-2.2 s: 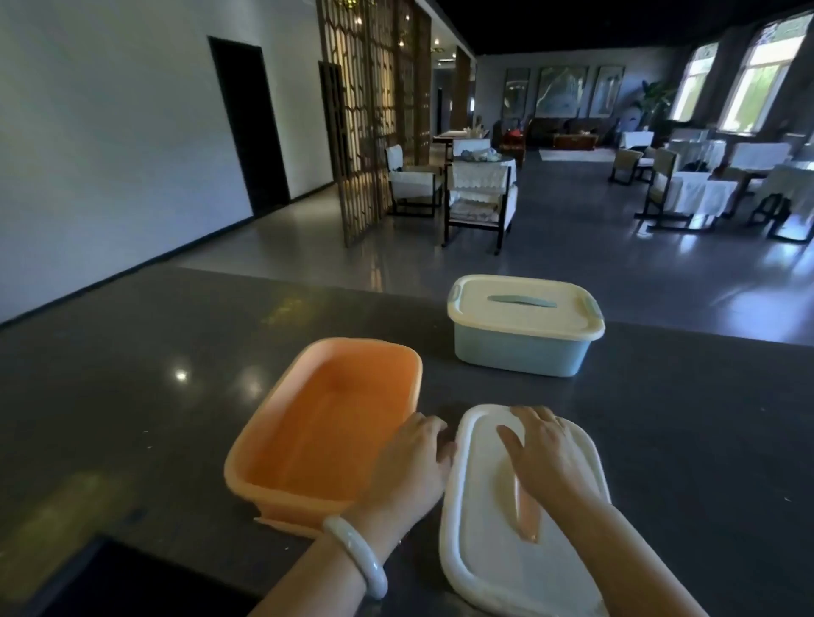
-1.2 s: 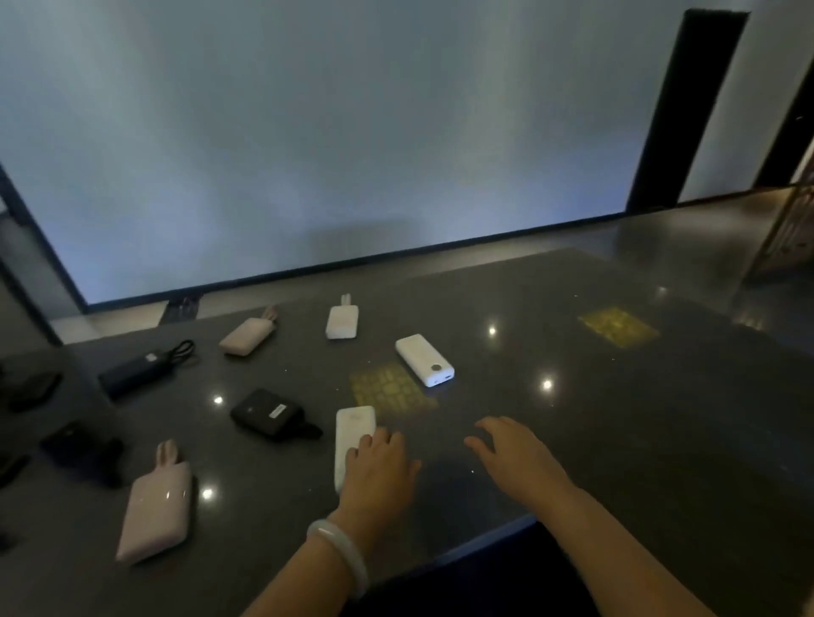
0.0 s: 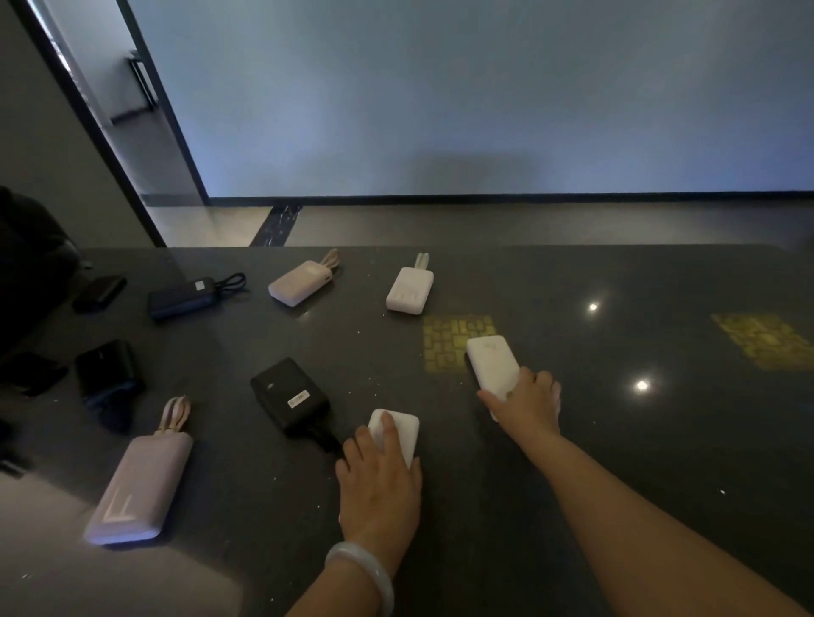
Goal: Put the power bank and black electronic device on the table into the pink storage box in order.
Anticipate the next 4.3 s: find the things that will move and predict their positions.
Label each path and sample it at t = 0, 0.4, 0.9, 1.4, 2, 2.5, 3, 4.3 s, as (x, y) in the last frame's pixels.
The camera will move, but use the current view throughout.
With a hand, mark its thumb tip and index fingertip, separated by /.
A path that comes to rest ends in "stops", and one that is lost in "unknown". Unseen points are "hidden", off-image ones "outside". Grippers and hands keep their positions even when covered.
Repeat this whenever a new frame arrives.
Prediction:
white power bank with round display: (499, 374) (505, 457) (509, 483) (626, 551) hidden hidden hidden hidden
white power bank with round display: (385, 461) (387, 465) (387, 468) (480, 514) outside outside outside outside
left hand: (420, 452)/(382, 404) (420, 453)/(381, 406) (423, 475)/(363, 416) (520, 525)/(478, 451) outside unknown
right hand: (480, 389)/(523, 372) (491, 488)/(531, 443) (474, 484)/(521, 444) (581, 538)/(649, 517) unknown

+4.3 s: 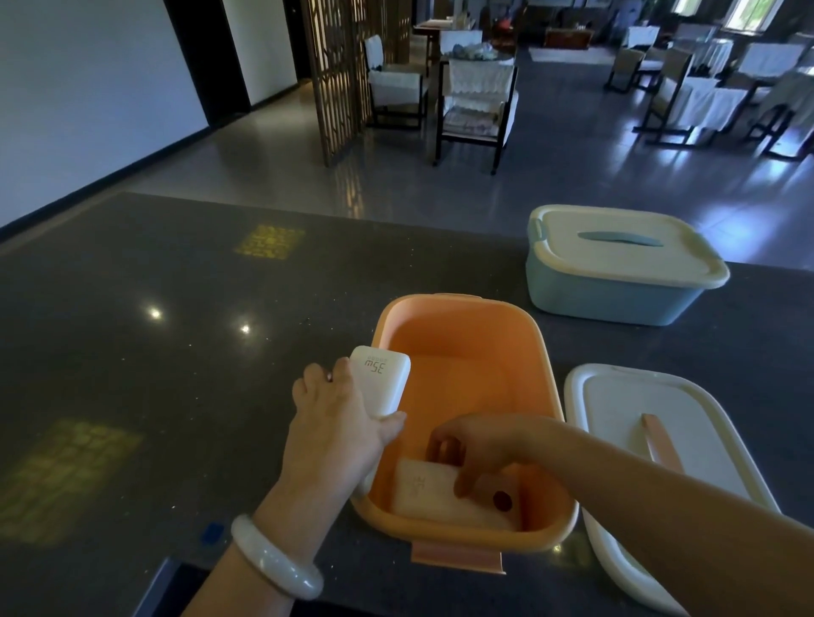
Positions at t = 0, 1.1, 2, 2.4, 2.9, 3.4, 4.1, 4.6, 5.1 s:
white power bank with round display: (370, 413) (372, 413) (422, 389) (432, 394) (429, 390) (451, 461) (442, 489) stops
left hand: (406, 405)/(346, 347) (406, 404)/(349, 347) (412, 320)/(393, 324) (395, 340)/(393, 327) (397, 346)/(387, 334) (387, 375)/(375, 335) (381, 378)/(370, 335) stops
right hand: (455, 487)/(426, 456) (446, 497)/(416, 463) (438, 334)/(418, 341) (416, 352)/(415, 354) (413, 418)/(410, 343) (447, 481)/(417, 421) (448, 515)/(412, 450) (419, 464)/(404, 448) (419, 466)/(402, 448)

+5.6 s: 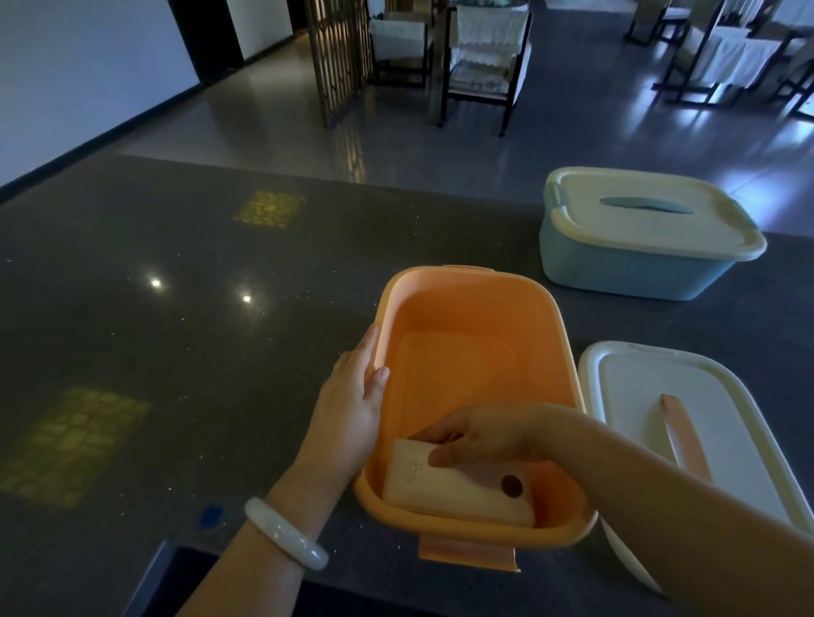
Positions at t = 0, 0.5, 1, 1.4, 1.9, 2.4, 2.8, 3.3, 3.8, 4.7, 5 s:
black power bank with white sticker: hidden hidden hidden outside outside outside outside outside (80, 406) (442, 357) (434, 384)
large pink power bank with strap: hidden hidden hidden hidden hidden hidden outside outside outside (365, 366) (364, 366)
left hand: (385, 361)/(372, 314) (388, 362)/(375, 313) (281, 373)/(274, 363) outside outside unknown
right hand: (429, 457)/(407, 441) (426, 454)/(404, 432) (336, 345)/(316, 316) (33, 536)/(19, 496) outside outside outside outside (45, 467)/(83, 352) (448, 389)/(441, 328) (451, 413)/(431, 355)

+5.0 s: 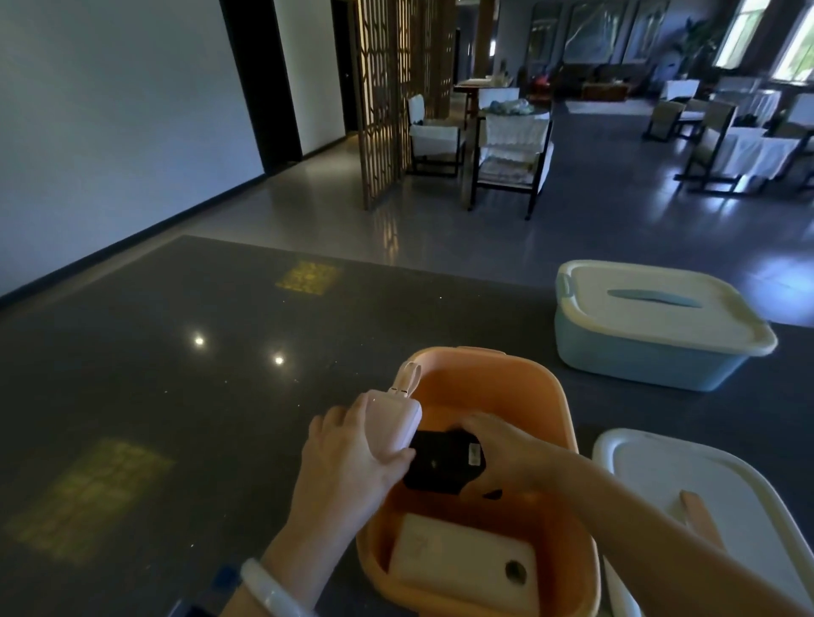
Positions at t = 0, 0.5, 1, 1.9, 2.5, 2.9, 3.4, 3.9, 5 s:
black power bank with white sticker: (444, 461) (448, 484) (442, 491) (442, 496) (448, 496) stops
large pink power bank with strap: (379, 438) (382, 438) (382, 439) (382, 439) (433, 407) (437, 408) (465, 418) (453, 439) (451, 447)
left hand: (415, 443)/(365, 376) (415, 442)/(363, 375) (416, 443)/(364, 373) (416, 443)/(364, 373) (449, 441)/(421, 350) (435, 446)/(427, 375) (428, 395)/(415, 357) (399, 399)/(394, 372) (400, 399)/(393, 372)
right hand: (459, 492)/(443, 432) (468, 515)/(447, 451) (461, 510)/(441, 456) (462, 521)/(439, 466) (443, 434)/(413, 361) (448, 437)/(433, 362) (462, 436)/(453, 378) (460, 460)/(452, 407) (448, 456)/(447, 417)

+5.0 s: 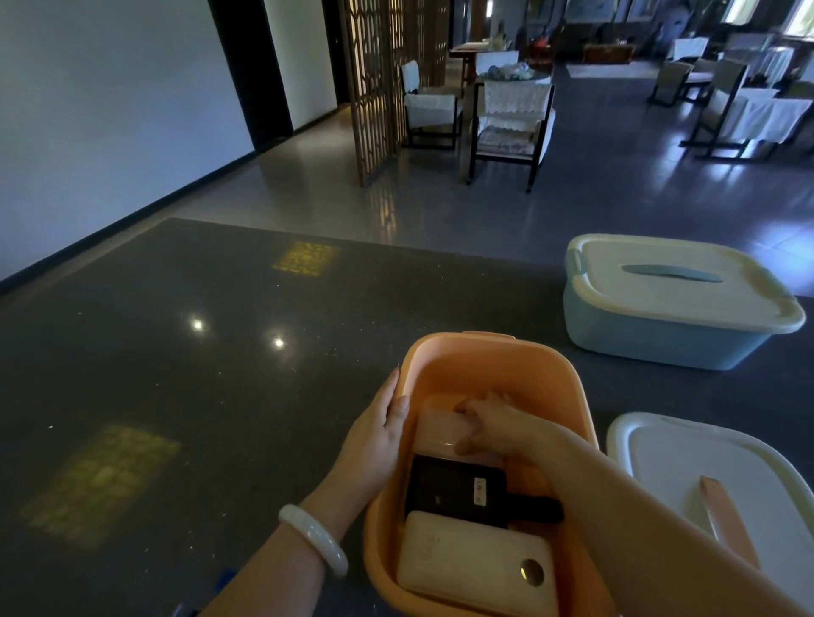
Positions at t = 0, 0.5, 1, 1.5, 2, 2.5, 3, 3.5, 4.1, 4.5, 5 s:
left hand: (405, 391)/(396, 361) (405, 392)/(396, 362) (363, 425)/(365, 414) (110, 566)/(101, 552) outside outside outside outside outside outside outside
right hand: (456, 446)/(454, 405) (455, 447)/(453, 405) (438, 373)/(437, 368) (200, 464)/(204, 435) outside outside outside outside outside outside outside

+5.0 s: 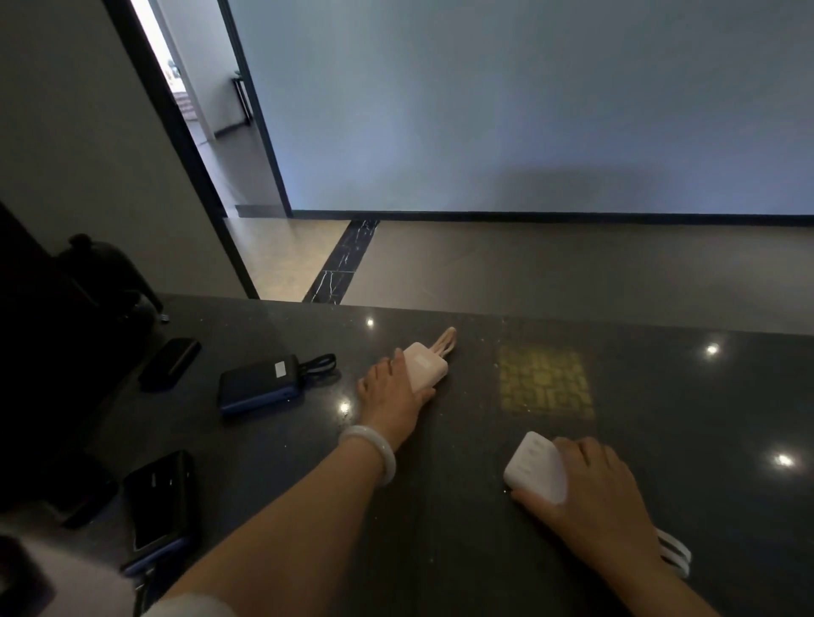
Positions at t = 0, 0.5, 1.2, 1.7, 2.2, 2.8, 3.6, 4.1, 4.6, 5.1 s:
small white power bank with strap: (555, 476) (565, 517) outside hidden hidden hidden hidden hidden hidden hidden
small pink power bank with strap: (412, 374) (417, 528) outside hidden hidden hidden hidden hidden hidden hidden
left hand: (432, 390)/(397, 346) (442, 562)/(392, 477) outside unknown
right hand: (508, 490)/(546, 428) (517, 526)/(572, 471) outside unknown

